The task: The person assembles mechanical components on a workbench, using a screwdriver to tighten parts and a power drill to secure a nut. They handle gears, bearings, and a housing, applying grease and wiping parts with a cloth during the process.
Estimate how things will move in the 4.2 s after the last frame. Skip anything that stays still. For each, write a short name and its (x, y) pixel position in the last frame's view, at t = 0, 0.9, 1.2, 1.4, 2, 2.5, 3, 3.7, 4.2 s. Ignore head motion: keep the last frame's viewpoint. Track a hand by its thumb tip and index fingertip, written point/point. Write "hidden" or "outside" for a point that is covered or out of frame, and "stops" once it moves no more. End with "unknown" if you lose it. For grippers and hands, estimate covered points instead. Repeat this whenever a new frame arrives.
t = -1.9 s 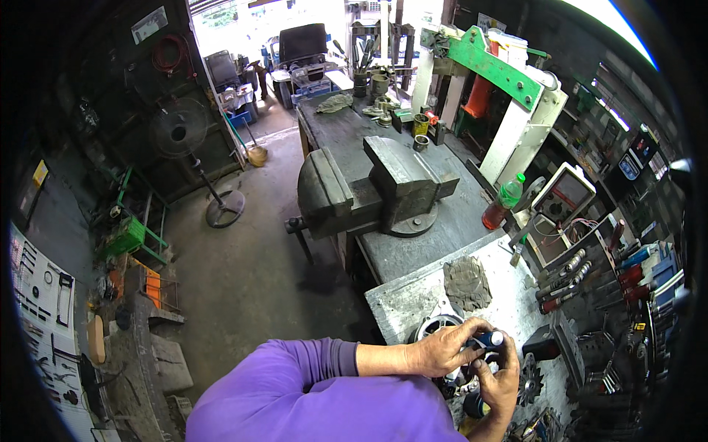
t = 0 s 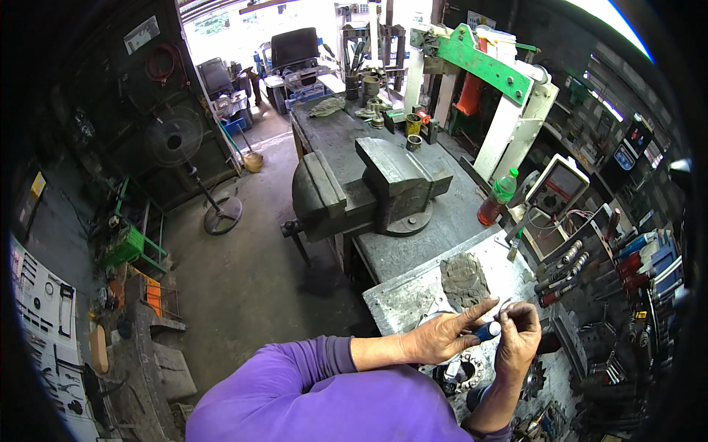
blue-handled screwdriver: (485, 331) (482, 332) (482, 331) (484, 329) (470, 336) (478, 334) (480, 335) (483, 336) (474, 337)
left hand: (475, 343)/(493, 295) (475, 343)/(486, 310) (476, 346)/(485, 322) (473, 341)/(479, 326) (469, 337)/(469, 326) (470, 344)/(464, 329) (451, 343)/(455, 319) (440, 333)/(458, 322) (439, 351)/(450, 337)
right hand: (500, 315)/(506, 312) (506, 316)/(480, 319) (527, 315)/(494, 301) (525, 316)/(470, 304) (472, 333)/(474, 296) (487, 334)/(470, 323) (477, 314)/(474, 309) (525, 337)/(493, 320) (506, 338)/(474, 328)

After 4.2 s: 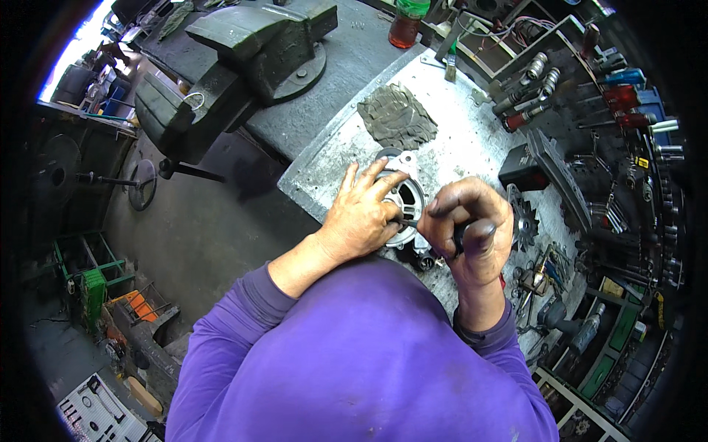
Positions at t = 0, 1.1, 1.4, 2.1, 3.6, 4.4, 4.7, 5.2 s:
blue-handled screwdriver: (431, 229) hidden hidden hidden (413, 235) (411, 215) stops
left hand: (398, 226)/(405, 204) (393, 235)/(394, 224) (396, 241)/(394, 234) (395, 246)/(396, 236) (384, 237)/(403, 194) (386, 233)/(399, 182) (389, 235)/(401, 183) (384, 236)/(396, 173)
right hand: (489, 232)/(429, 207) (421, 297)/(404, 291) (428, 249)/(417, 250) (430, 270)/(424, 266) (442, 322)/(411, 312) (440, 264)/(424, 269) (437, 251)/(425, 256) (429, 281)/(418, 275)

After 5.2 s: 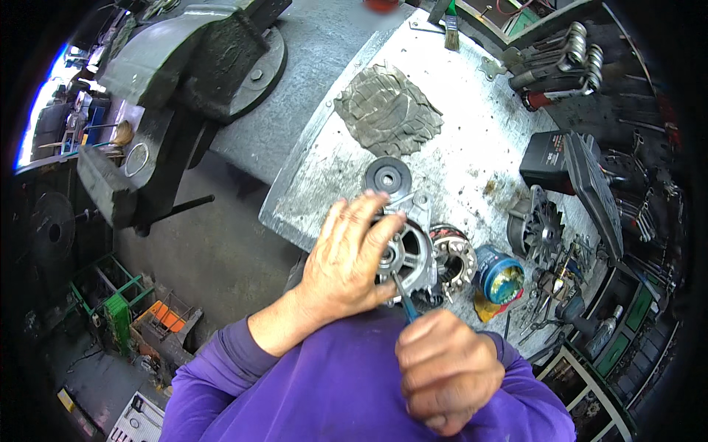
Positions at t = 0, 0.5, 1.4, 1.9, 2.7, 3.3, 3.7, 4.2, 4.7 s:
blue-handled screwdriver: (410, 309) (451, 310) (432, 300) (414, 283) (427, 317) (426, 312) (408, 301) (441, 312) (430, 306)
left hand: (384, 278)/(391, 213) (353, 225)/(366, 196) (398, 269)/(395, 262) (398, 271)/(402, 241) (385, 229)/(392, 208) (384, 227)/(389, 209) (352, 249)/(329, 210) (394, 231)/(406, 210) (402, 267)/(403, 255)
right hand: (414, 412)/(405, 403) (513, 403)/(490, 382) (463, 400)/(451, 390) (441, 394)/(431, 394) (428, 416)/(416, 403) (434, 413)/(425, 404) (398, 410)/(392, 398) (484, 404)/(465, 372) (474, 405)/(456, 373)

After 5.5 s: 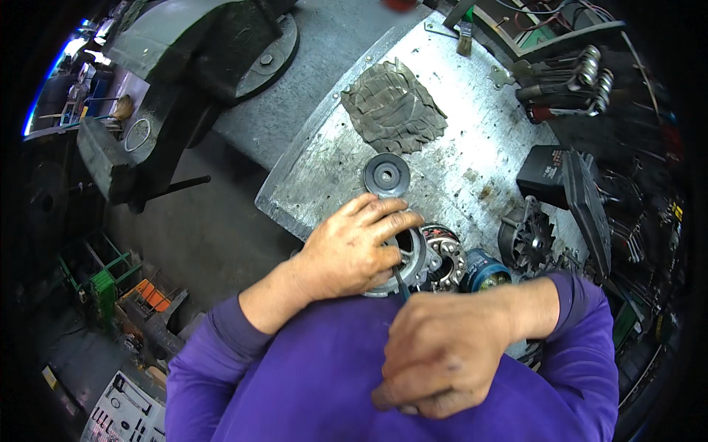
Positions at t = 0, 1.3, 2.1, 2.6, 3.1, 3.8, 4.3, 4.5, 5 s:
blue-handled screwdriver: (405, 293) hidden (468, 168) stops
silver spoked alternator housing: (391, 254) hidden (395, 247) (378, 245) stops
alternator rotor with shaft: (542, 294) (542, 294) (542, 294) (542, 294) (542, 294) (537, 278) (501, 341) (456, 358) (454, 318)
left hand: (387, 274)/(385, 260) (387, 267)/(385, 250) (408, 244)/(414, 223) (320, 248)/(310, 194) (346, 237)/(349, 202) (423, 304)/(446, 292) (435, 349)/(455, 340) (428, 359)/(469, 347) (430, 322)/(469, 295)
right hand: (407, 403)/(401, 393) (388, 395)/(384, 380) (475, 127)/(487, 116) (398, 316)/(405, 308) (470, 315)/(474, 312) (528, 284)/(520, 291) (492, 351)/(488, 349) (447, 355)/(446, 351) (465, 319)/(468, 304)

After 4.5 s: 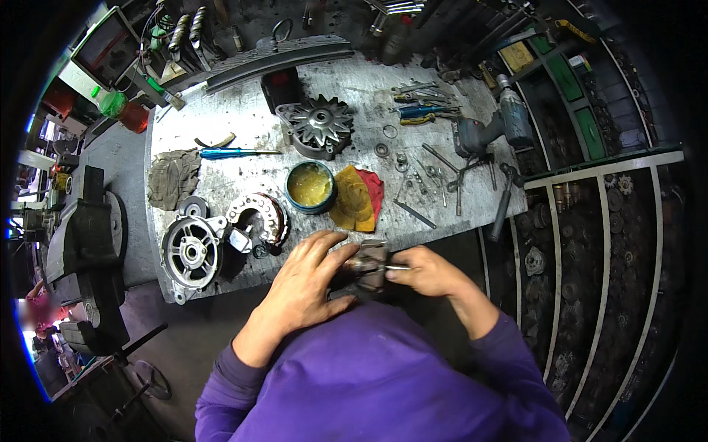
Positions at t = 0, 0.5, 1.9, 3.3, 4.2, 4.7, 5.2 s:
alternator rotor with shaft: (368, 266) (345, 242) (353, 241) (353, 238) (350, 243) (337, 216) (342, 222)
small metal spacer ring: (400, 161) (400, 161) (363, 199) (388, 208) hidden hidden hidden
left hand: (345, 294)/(352, 245) (342, 266)/(334, 213) (352, 259)/(340, 214) (352, 256)/(342, 197) (363, 262)/(329, 210) (356, 234)/(302, 195) (363, 241)/(314, 202)
right hand: (387, 274)/(392, 272) (365, 232)/(364, 220) (367, 200)/(364, 195) (384, 211)/(382, 201) (388, 200)/(377, 177) (348, 162)/(337, 158) (360, 169)/(318, 152)

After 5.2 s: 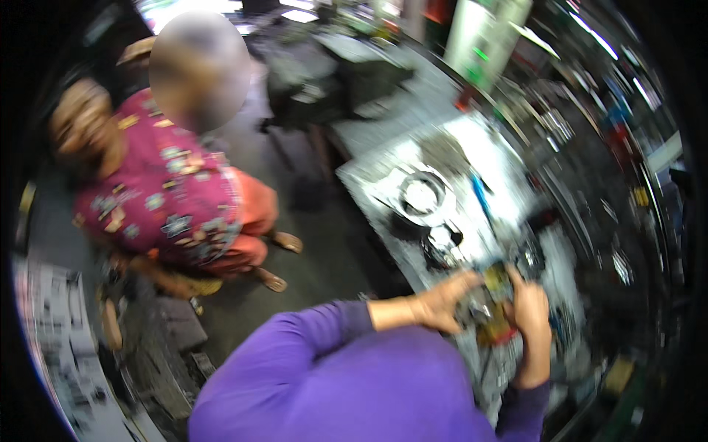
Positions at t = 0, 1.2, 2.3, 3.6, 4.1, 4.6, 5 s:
alternator rotor with shaft: (473, 306) (471, 304) (469, 291) (459, 286) (455, 288) (459, 293) (462, 300)
left hand: (461, 329)/(484, 279) (459, 325)/(484, 276) (460, 317)/(480, 265) (455, 313)/(465, 256) (451, 313)/(462, 258) (451, 319)/(466, 264) (457, 324)/(470, 267)
right hand: (509, 302)/(511, 266) (492, 334)/(491, 308) (464, 334)/(487, 298) (443, 335)/(475, 294) (479, 317)/(492, 308) (481, 316)/(490, 311) (474, 255)/(483, 236)

